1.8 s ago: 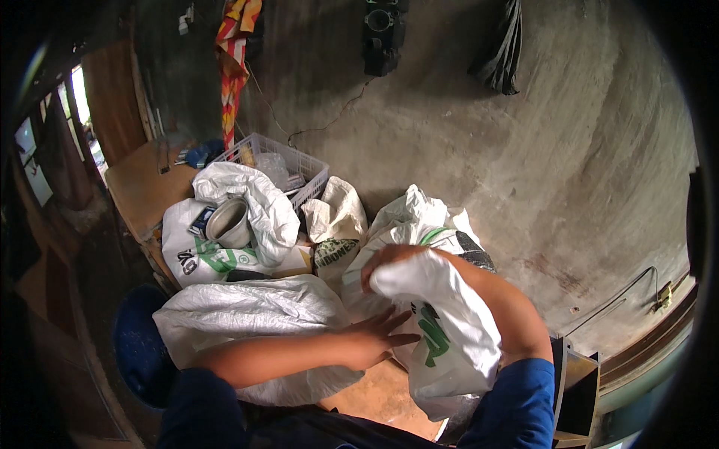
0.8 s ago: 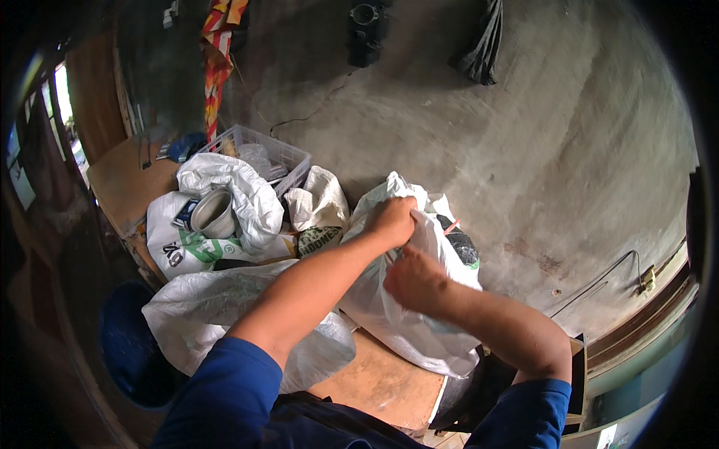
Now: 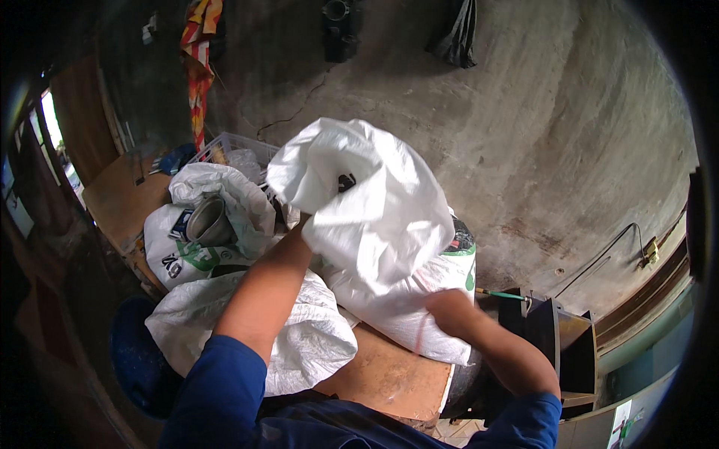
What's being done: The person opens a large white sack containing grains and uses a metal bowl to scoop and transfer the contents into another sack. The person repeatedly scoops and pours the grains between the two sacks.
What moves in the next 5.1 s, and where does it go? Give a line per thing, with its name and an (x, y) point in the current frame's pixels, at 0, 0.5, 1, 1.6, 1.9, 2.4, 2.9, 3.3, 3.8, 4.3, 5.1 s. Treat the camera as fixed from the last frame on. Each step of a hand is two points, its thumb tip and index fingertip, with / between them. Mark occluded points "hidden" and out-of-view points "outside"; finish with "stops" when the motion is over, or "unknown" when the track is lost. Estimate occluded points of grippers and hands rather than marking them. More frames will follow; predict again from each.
white grain sack with green and black print: (382, 258) (406, 300) (397, 288) (407, 281) (409, 256) (366, 241) (366, 226) (377, 284) (351, 277) (355, 280) (400, 266)
red plastic string: (425, 320) (593, 217) (369, 68) (315, 171) stops
left hand: (339, 189)/(344, 191) (364, 238)/(373, 228) (404, 324)/(387, 272) (426, 337)/(426, 305) (371, 292)/(372, 278) (245, 241)/(264, 224) (239, 207)/(247, 197) (246, 148)/(258, 144) (212, 269)/(213, 225) (333, 269)/(318, 238) (282, 260)/(292, 219)
right hand: (435, 309)/(430, 310) (617, 215)/(614, 209) (388, 56)/(381, 52) (470, 150)/(461, 138) (515, 223)/(499, 213) (392, 290)/(388, 261) (399, 247)/(403, 228) (385, 342)/(385, 328) (573, 258)/(549, 190) (367, 253)/(367, 241) (510, 288)/(515, 269)

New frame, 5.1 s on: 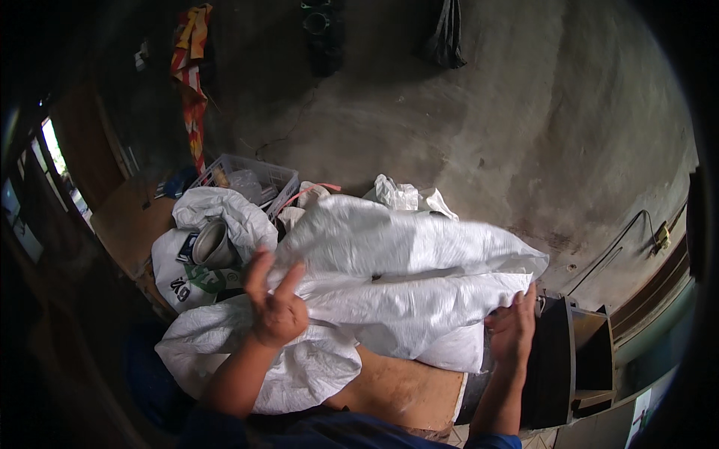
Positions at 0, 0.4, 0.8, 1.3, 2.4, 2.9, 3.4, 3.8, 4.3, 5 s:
white grain sack with green and black print: (404, 281) (380, 275) (396, 274) (397, 277) (401, 281) (393, 279) (367, 225) (367, 225) (367, 225) (395, 283)
round metal bowl: (211, 244) (211, 244) (211, 244) (211, 244) (211, 244) (211, 244) (211, 244) (221, 241) (196, 212) (367, 251)
left hand: (282, 283)/(287, 244) (343, 257)/(338, 255) (289, 210)/(303, 208) (348, 262)/(304, 252) (321, 254)/(313, 252) (324, 250)/(290, 229) (235, 399)/(216, 380) (219, 427)/(201, 419) (243, 411)/(227, 396) (333, 274)/(305, 261)
right hand: (518, 296)/(524, 275) (400, 264)/(389, 257) (492, 309)/(479, 287) (451, 263)/(460, 217) (362, 272)/(380, 266) (384, 289)/(399, 283) (228, 245)/(242, 231) (227, 235)/(234, 244) (221, 219)/(222, 220) (418, 272)/(391, 221)

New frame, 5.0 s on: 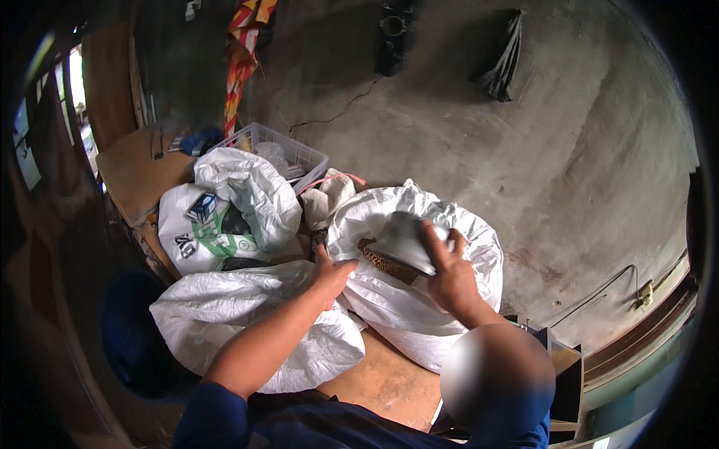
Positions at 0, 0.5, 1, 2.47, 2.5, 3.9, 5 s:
round metal bowl: (404, 244) (390, 227) (396, 235) (383, 249) (385, 249) (322, 349) (297, 358)
left hand: (355, 261)/(325, 244) (344, 257)/(332, 230) (354, 259)/(327, 242) (347, 265)/(326, 250) (345, 269)/(322, 248) (213, 364)/(179, 340) (269, 361)/(268, 351)
right hand: (440, 272)/(429, 221) (414, 245)/(388, 211) (406, 255)/(396, 215) (398, 265)/(386, 268) (401, 265)/(388, 268) (362, 362)/(345, 360) (321, 370)/(315, 363)

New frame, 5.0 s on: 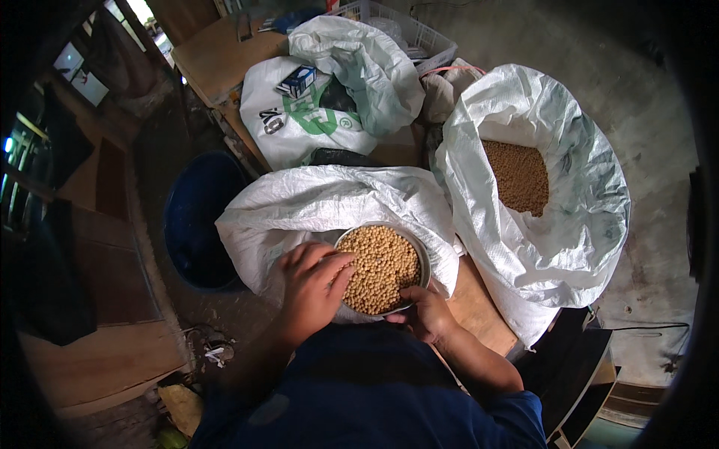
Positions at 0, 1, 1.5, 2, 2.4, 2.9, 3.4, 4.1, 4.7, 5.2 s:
white grain sack with green and black print: (528, 208) (528, 208) (528, 208) (528, 208) (528, 208) (528, 208) (528, 208) (528, 208) (532, 226) (541, 207)
plain white woven sack: (331, 224) (331, 224) (331, 224) (332, 207) (327, 212) (334, 212) (337, 205) stops
round metal bowl: (380, 268) (379, 271) (378, 262) (382, 187) (374, 188) (382, 191) (391, 224) (596, 125) (515, 167) (525, 157)
left hand: (348, 272)/(350, 259) (373, 258)/(374, 259) (279, 305)/(279, 298) (307, 278)/(308, 277) (307, 272)/(308, 271) (320, 279)/(319, 279) (308, 313)/(308, 309) (308, 343)/(311, 334) (472, 239)/(490, 223) (465, 283)/(475, 275)
right hand: (404, 290)/(398, 278) (397, 292)/(399, 274) (402, 283)/(401, 266) (399, 198)/(416, 173) (400, 184)/(411, 162) (402, 205)/(419, 181) (404, 263)/(408, 238) (612, 184)/(639, 143) (542, 192)/(562, 149) (541, 185)/(531, 139)

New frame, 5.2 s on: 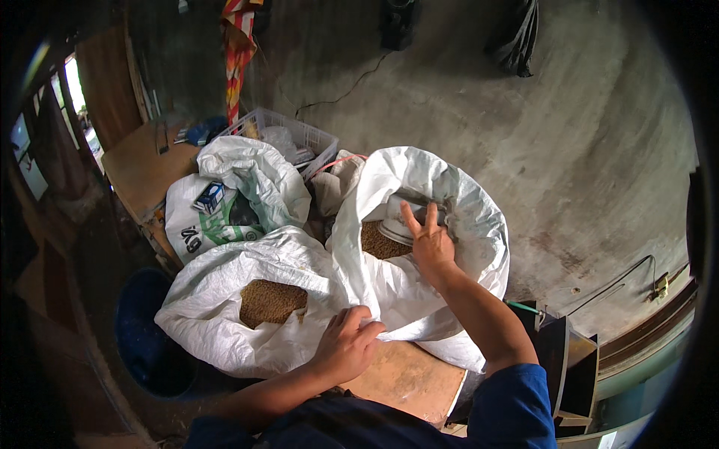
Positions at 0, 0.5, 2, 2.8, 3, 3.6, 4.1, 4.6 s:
white grain sack with green and black print: (418, 258) (414, 261) (402, 276) (405, 260) stops
plain white woven sack: (256, 301) (256, 301) (256, 301) (234, 308) (241, 310) (254, 307) (251, 310) (261, 289)
round metal bowl: (404, 221) (385, 236) (383, 238) (301, 313) (269, 317) (280, 281) (276, 285) (414, 225)
left hand: (373, 339)/(379, 330) (373, 332)/(381, 323) (353, 335)/(360, 310) (229, 352)/(184, 338) (224, 361)/(177, 338) (232, 370)/(181, 337) (230, 369)/(181, 337) (207, 303)/(186, 262)
right hand: (427, 238)/(405, 204) (398, 253)/(416, 215) (401, 259)/(390, 260) (349, 341)/(325, 330) (305, 342)/(297, 316) (314, 297)/(294, 272) (303, 320)/(330, 270) (426, 274)/(423, 252)

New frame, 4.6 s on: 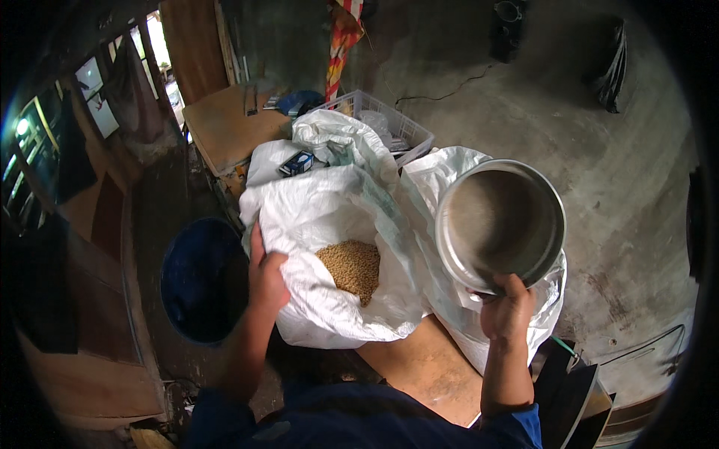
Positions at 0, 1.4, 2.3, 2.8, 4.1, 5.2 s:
white grain sack with green and black print: (472, 292) (474, 273) (481, 272) (480, 273) (472, 280) (472, 280)
plain white woven sack: (335, 258) (332, 204) (332, 204) (332, 204) (332, 204) (327, 200)
round metal bowl: (500, 227) (502, 236) (493, 229) (474, 242) (476, 241) (441, 228)
left hand: (283, 257)/(271, 215) (425, 297)/(440, 287) (404, 352)/(407, 335) (398, 263)/(414, 264) (385, 318)/(394, 310) (327, 294)/(294, 260)
right hand: (501, 275)/(502, 254) (521, 273)/(528, 223) (500, 249)/(492, 210) (475, 265)/(487, 220) (486, 262)/(478, 260) (469, 264)/(452, 256)

